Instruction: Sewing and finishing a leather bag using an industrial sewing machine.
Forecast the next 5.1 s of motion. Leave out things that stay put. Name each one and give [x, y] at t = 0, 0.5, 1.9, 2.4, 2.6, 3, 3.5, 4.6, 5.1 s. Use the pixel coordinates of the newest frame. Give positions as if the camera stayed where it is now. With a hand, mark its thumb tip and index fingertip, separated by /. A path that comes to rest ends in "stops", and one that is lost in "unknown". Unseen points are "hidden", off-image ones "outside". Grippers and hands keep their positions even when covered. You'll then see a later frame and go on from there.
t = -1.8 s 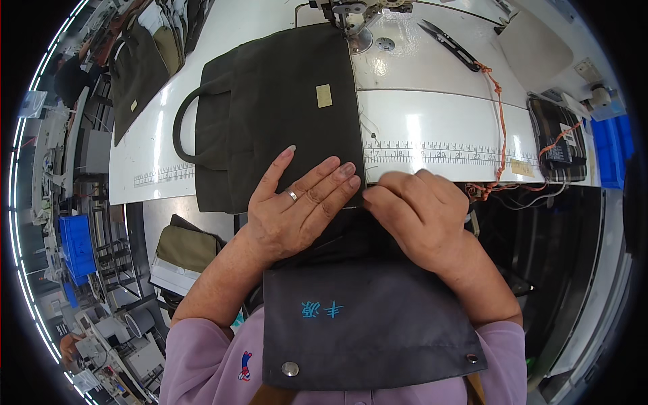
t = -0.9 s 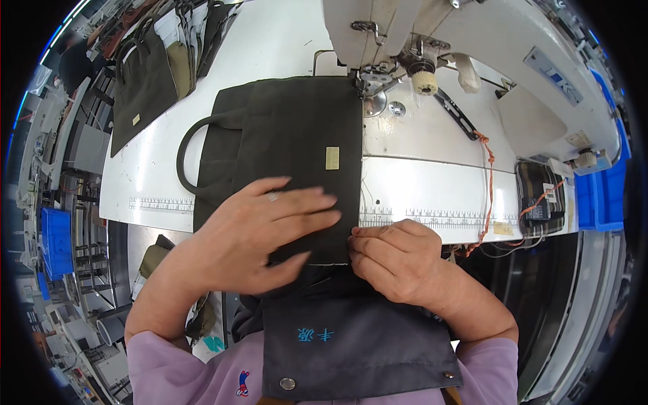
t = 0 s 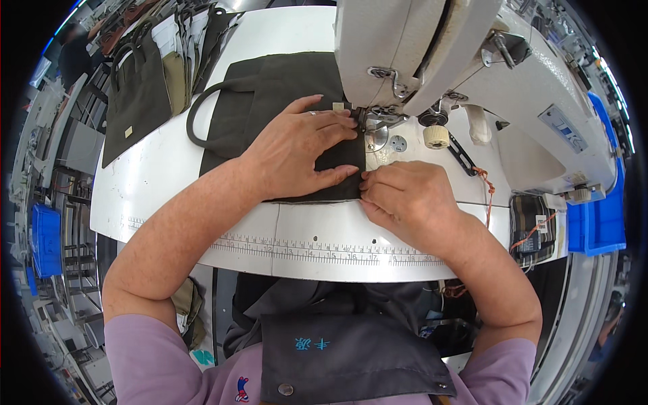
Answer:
dark olive bag panel with handle: [283, 122] [280, 87] [264, 109] [252, 125] [256, 157] [267, 197] [271, 178] [276, 102] [247, 176]
left hand: [345, 168]/[352, 133] [337, 118]/[333, 102] [329, 166]/[352, 135] [322, 173]/[349, 138] [332, 202]/[348, 148] [346, 242]/[356, 177] [341, 229]/[355, 186] [337, 124]/[343, 118] [280, 247]/[294, 196]
right hand: [374, 204]/[382, 202] [374, 167]/[370, 152] [378, 161]/[372, 141] [377, 159]/[370, 142] [378, 158]/[374, 142] [377, 157]/[368, 142] [381, 166]/[369, 149] [380, 163]/[376, 150] [488, 195]/[496, 199]

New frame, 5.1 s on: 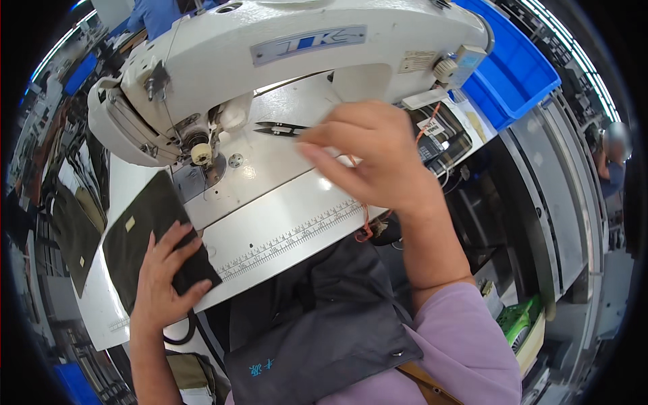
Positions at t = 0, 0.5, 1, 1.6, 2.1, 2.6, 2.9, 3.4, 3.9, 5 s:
dark olive bag panel with handle: [157, 248] [157, 264] [156, 265] [141, 293] [158, 291] [178, 298] [184, 298] [198, 295] [190, 300] [189, 298]
left hand: [207, 286]/[196, 244] [240, 330]/[192, 274] [197, 335]/[176, 316] [140, 358]/[131, 361] [108, 343]/[119, 338] [118, 334]/[125, 323] [121, 332]/[128, 321] [130, 327]/[135, 316] [122, 323]/[125, 313] [123, 317]/[128, 310]
right hand: [306, 150]/[318, 147] [452, 159]/[461, 144] [477, 152]/[488, 140] [476, 164]/[476, 158] [473, 161]/[470, 154] [460, 172]/[449, 163] [421, 191]/[411, 184] [456, 159]/[452, 149] [463, 114]/[456, 103] [440, 101]/[430, 104]

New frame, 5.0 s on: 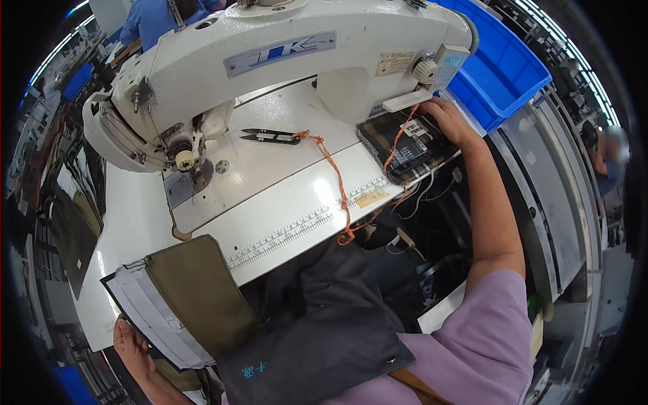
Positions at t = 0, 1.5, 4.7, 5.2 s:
dark olive bag panel with handle: [182, 302] [122, 354] hidden hidden
left hand: [118, 319]/[124, 313] [102, 394]/[105, 391] unknown
right hand: [423, 102]/[415, 106] [433, 172]/[428, 169] [315, 232]/[312, 208] [282, 239]/[275, 219]

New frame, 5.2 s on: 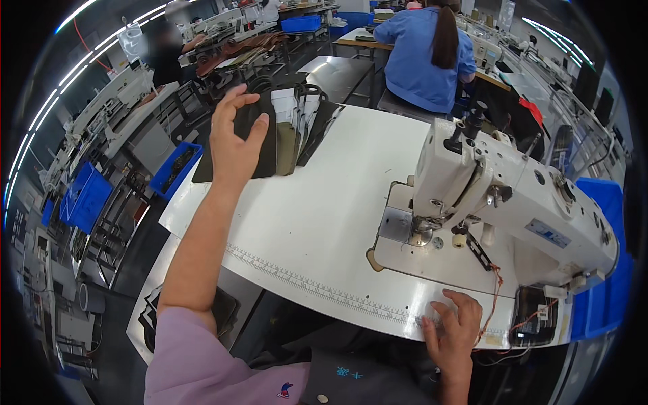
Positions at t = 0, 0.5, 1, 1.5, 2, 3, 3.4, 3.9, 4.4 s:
dark olive bag panel with handle: [248, 142] [253, 149] [252, 150] [271, 184] [343, 259] [327, 273] stops
black thread snips on orange cord: [479, 251] [479, 251] [479, 251] [479, 251] [479, 251] [434, 262] [422, 262] stops
left hand: [264, 117]/[255, 99] [260, 103]/[245, 97] [262, 106]/[246, 113] [268, 155]/[232, 137] [395, 216]/[373, 203] [391, 264]/[382, 258] [388, 264]/[381, 262] stops
right hand: [425, 322]/[435, 307] [430, 325]/[441, 308] [434, 321]/[443, 304] [421, 319]/[428, 304] [431, 300]/[437, 286] [435, 266]/[438, 254] [420, 268]/[421, 259] [424, 271]/[420, 263] [421, 272]/[423, 264]

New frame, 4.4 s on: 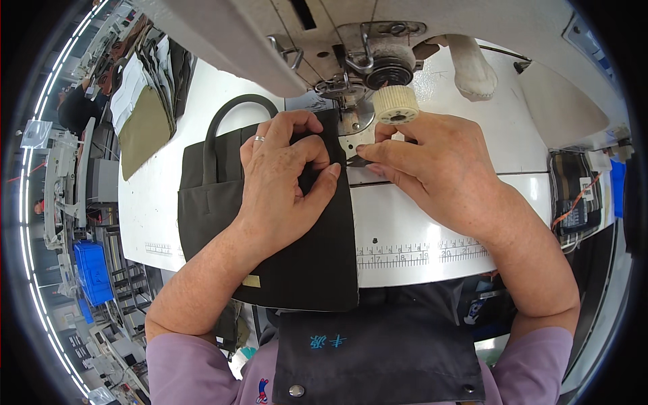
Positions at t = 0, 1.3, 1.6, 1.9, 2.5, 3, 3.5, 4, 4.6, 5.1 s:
dark olive bag panel with handle: [268, 215] [263, 205] [265, 185] [267, 179] [266, 174] stops
black thread snips on orange cord: [375, 157] [364, 154] [376, 135] [383, 133] [410, 116] [457, 79] [455, 72] [440, 104] [411, 119] [381, 137]
left hand: [327, 174]/[315, 176] [329, 191]/[332, 145] [335, 157]/[334, 113] [339, 150]/[336, 106] [340, 147]/[337, 105] [339, 149]/[336, 104] [340, 155]/[335, 109] [341, 146]/[331, 103] [350, 183]/[326, 156] [316, 155]/[310, 160]
right hand: [383, 168]/[381, 154] [382, 164]/[371, 144] [394, 149]/[393, 130] [394, 142]/[397, 124] [393, 132]/[405, 98] [419, 67]/[416, 71] [413, 61]/[404, 70] [395, 90]/[392, 88] [396, 122]/[398, 97] [386, 140]/[382, 127]

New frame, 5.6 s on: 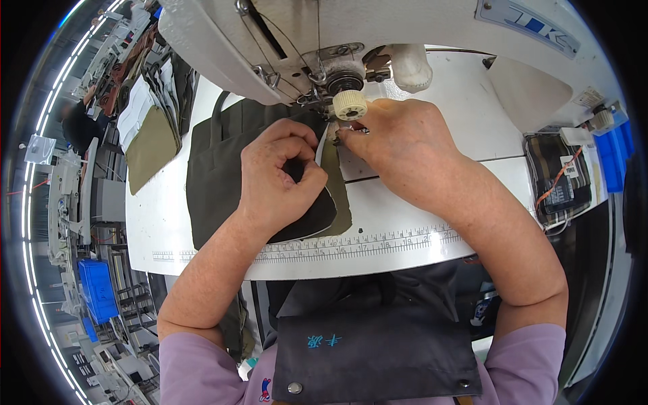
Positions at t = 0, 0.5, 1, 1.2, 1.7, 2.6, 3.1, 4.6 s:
black thread snips on orange cord: [356, 128] [359, 128] [361, 126] [365, 127] [366, 133] [366, 134] [382, 142] [384, 160]
left hand: [308, 168]/[306, 164] [332, 182]/[328, 149] [329, 180]/[310, 166] [302, 163]/[291, 169] [283, 140]/[307, 130] [287, 142]/[307, 132] [286, 139]/[305, 128] [307, 157]/[318, 132]
right hand: [369, 146]/[369, 141] [371, 150]/[370, 143] [371, 145]/[370, 141] [371, 146]/[368, 140] [372, 142]/[357, 130] [369, 147]/[363, 125] [374, 150]/[362, 124] [370, 158]/[353, 135]

